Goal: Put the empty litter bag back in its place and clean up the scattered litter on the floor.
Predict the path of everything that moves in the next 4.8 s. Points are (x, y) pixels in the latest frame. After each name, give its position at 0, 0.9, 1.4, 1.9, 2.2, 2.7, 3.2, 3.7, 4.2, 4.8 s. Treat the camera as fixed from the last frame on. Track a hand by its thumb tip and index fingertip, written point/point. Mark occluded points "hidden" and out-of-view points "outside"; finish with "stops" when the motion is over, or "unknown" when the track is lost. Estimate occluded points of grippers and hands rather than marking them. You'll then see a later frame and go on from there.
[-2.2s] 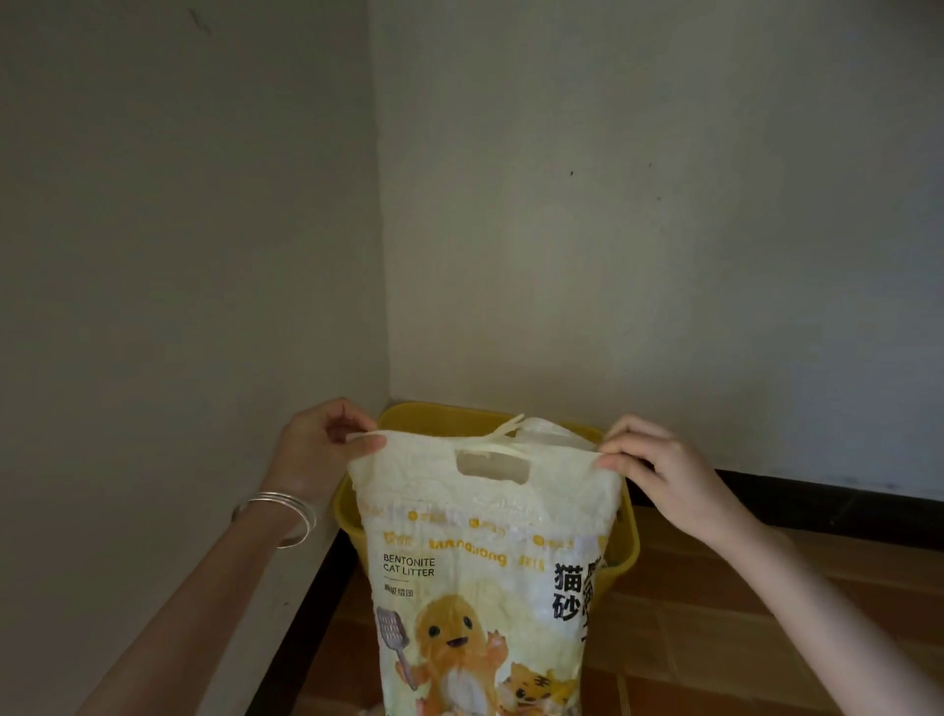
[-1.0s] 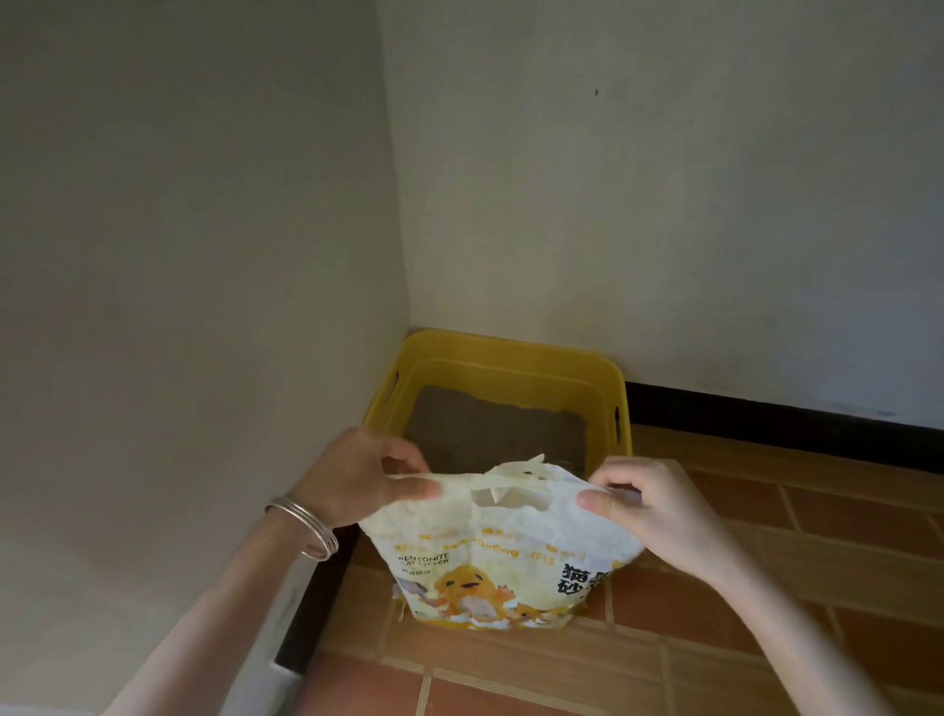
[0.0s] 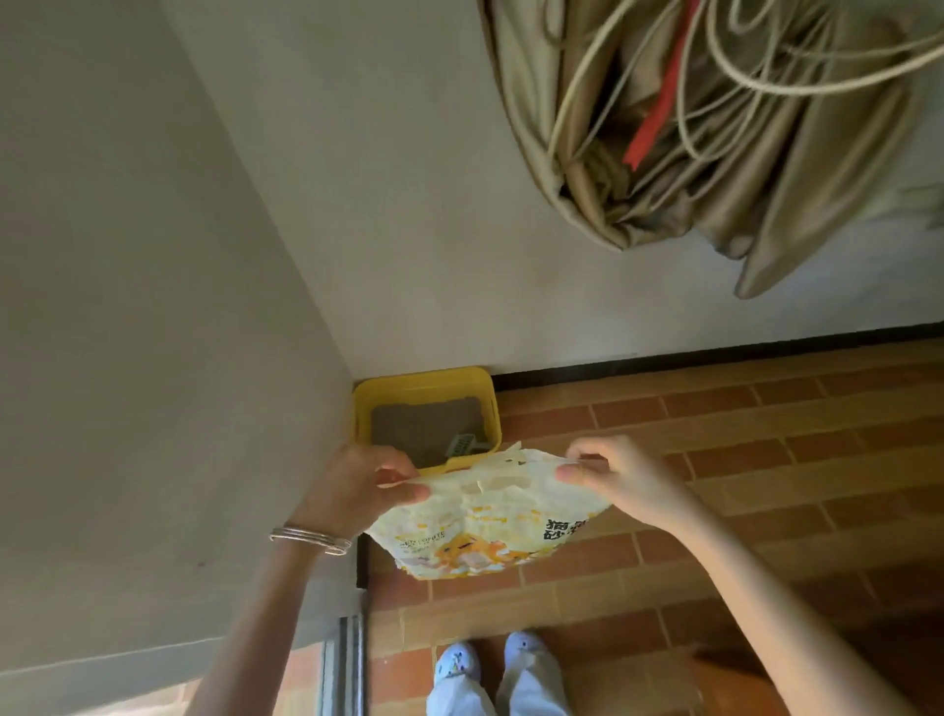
white and yellow cat litter bag: (484, 520) (906, 530) outside outside outside outside outside outside outside outside
left hand: (429, 487)/(420, 489) (830, 393)/(814, 384) outside outside outside outside outside outside outside outside
right hand: (549, 470)/(574, 484) outside outside outside outside outside outside outside outside outside

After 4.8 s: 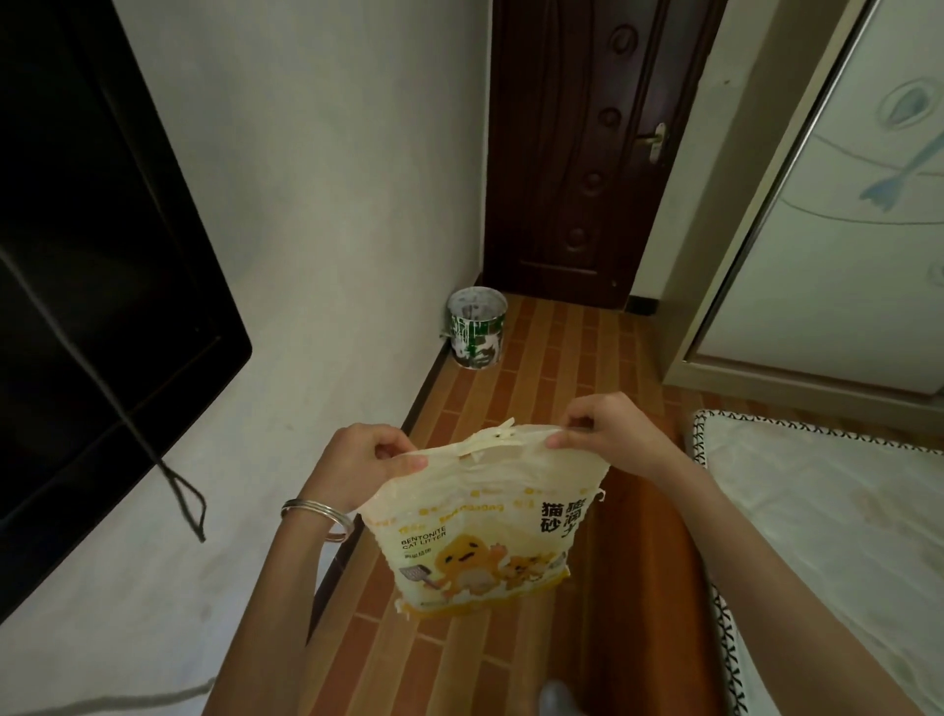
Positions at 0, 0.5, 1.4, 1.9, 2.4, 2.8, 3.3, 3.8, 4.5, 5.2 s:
white and yellow cat litter bag: (484, 524) (504, 405) (440, 379) (416, 402) (402, 440) (392, 447) (390, 440) stops
left hand: (427, 460)/(419, 463) (456, 374)/(453, 374) (412, 375)/(410, 378) (391, 404)/(391, 409) (383, 443)/(382, 449) (368, 461)/(362, 459) (376, 398)/(358, 394) (407, 316)/(378, 319) (444, 413)/(412, 434) outside
right hand: (543, 442)/(561, 442) (534, 345)/(547, 344) (453, 338)/(455, 338) (420, 371)/(422, 371) (400, 411)/(405, 410) (391, 413)/(390, 413) (393, 359)/(379, 350) (413, 298)/(392, 291) (419, 372)/(391, 385) (431, 636)/(379, 667)

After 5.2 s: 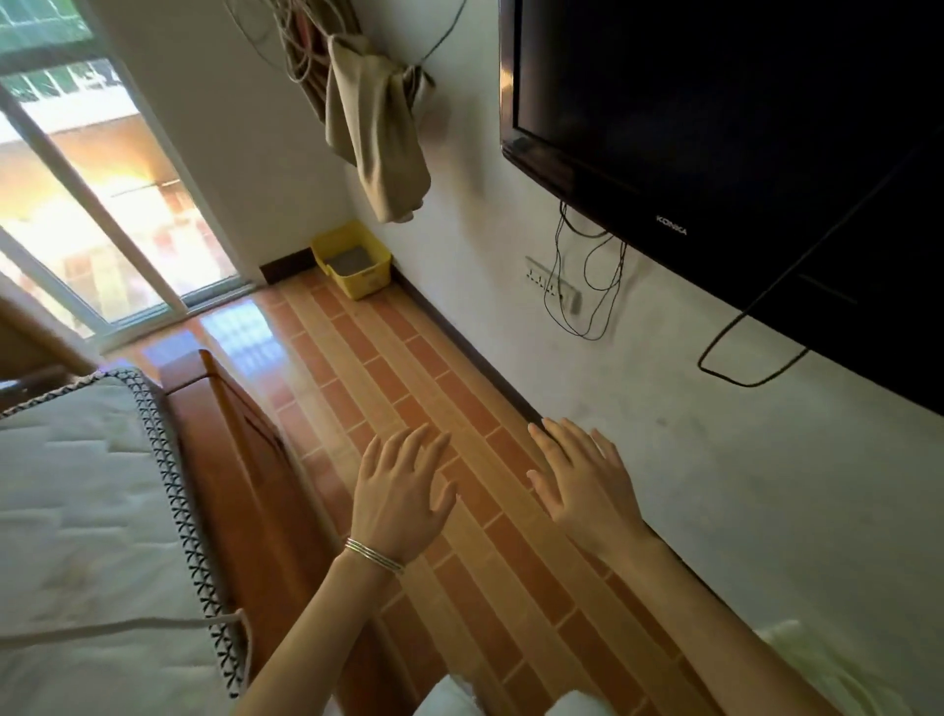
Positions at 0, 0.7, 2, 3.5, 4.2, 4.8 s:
left hand: (456, 480)/(444, 443) (363, 365)/(353, 347) (225, 229)/(224, 223) (198, 151)/(202, 147) (190, 145)/(197, 130) (208, 125)/(219, 114)
right hand: (530, 466)/(535, 432) (422, 347)/(421, 322) (272, 222)/(271, 203) (240, 146)/(250, 147) (225, 135)/(239, 140) (241, 122)/(255, 128)

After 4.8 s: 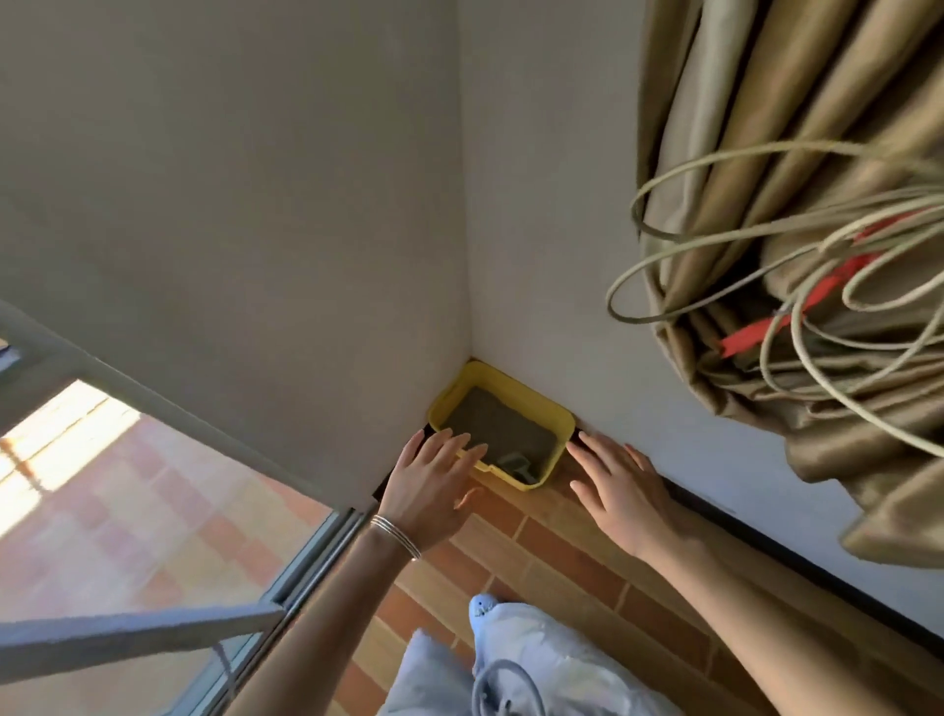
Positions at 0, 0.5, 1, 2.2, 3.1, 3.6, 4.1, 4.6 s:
left hand: (474, 498)/(479, 450) (453, 440)/(467, 411) (491, 451)/(507, 432) (512, 524)/(524, 509) (515, 499)/(524, 502) (524, 508)/(534, 506) stops
right hand: (577, 478)/(574, 455) (558, 465)/(566, 448) (559, 478)/(573, 448) (541, 533)/(552, 522) (547, 527)/(554, 517) (539, 519)/(545, 513) (542, 516)/(544, 517) (536, 510)/(537, 513)

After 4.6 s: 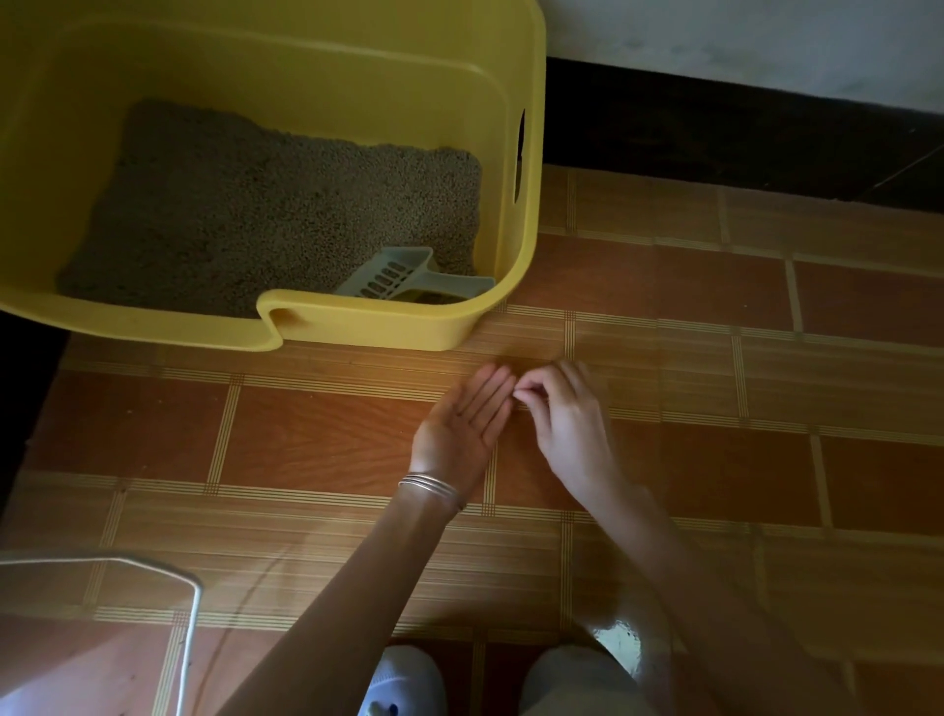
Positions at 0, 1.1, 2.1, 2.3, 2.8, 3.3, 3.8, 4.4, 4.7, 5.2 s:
small bunch of grey litter granules: (516, 396) (526, 390) (464, 400) (380, 437) (373, 433) (433, 422) (431, 411) (457, 431) (440, 419) (449, 421)
left hand: (462, 390)/(499, 374) (450, 388)/(484, 374) (430, 409)/(466, 391) (370, 412)/(404, 391) (361, 409)/(397, 384) (421, 401)/(455, 380) (417, 389)/(450, 369) (446, 403)/(475, 390) (425, 401)/(460, 378) (430, 402)/(466, 380)
right hand: (522, 384)/(525, 390) (547, 404)/(552, 390) (476, 398)/(468, 390) (455, 381)/(456, 373) (429, 389)/(438, 389) (506, 381)/(505, 374) (493, 367)/(500, 358) (466, 401)/(469, 398) (515, 409)/(520, 401) (488, 411)/(499, 412)

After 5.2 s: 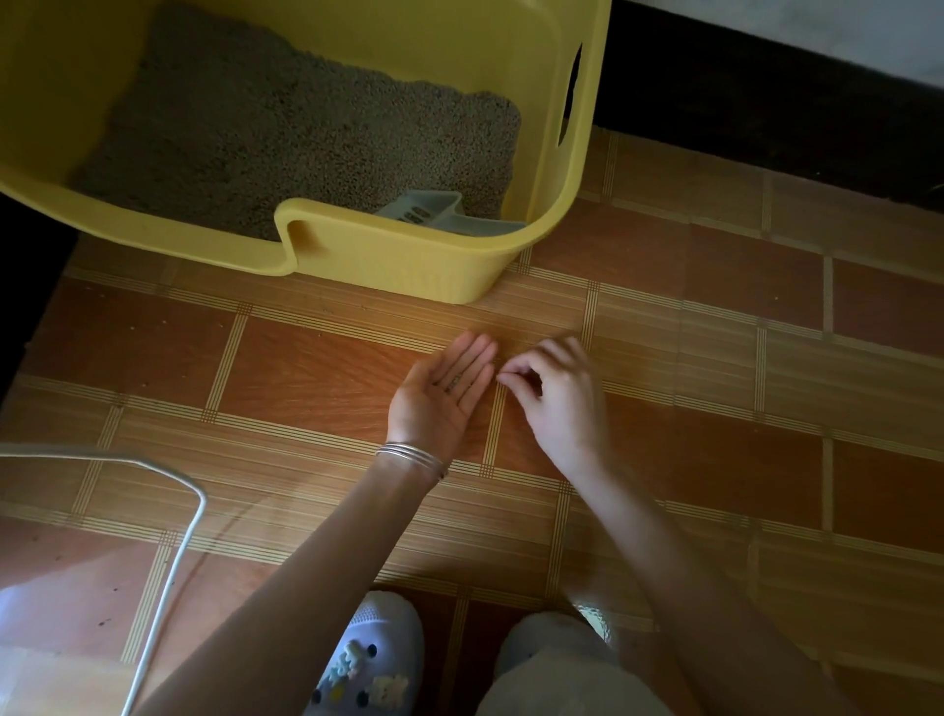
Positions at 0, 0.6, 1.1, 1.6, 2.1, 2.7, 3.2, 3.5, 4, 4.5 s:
right hand: (498, 371)/(510, 375) (526, 354)/(532, 348) (506, 359)/(513, 355) (520, 338)/(517, 333) (551, 378)/(558, 355) (559, 367)/(560, 357) (552, 378)/(556, 366) (540, 360)/(548, 340) (532, 366)/(534, 357) (529, 348)/(532, 350)

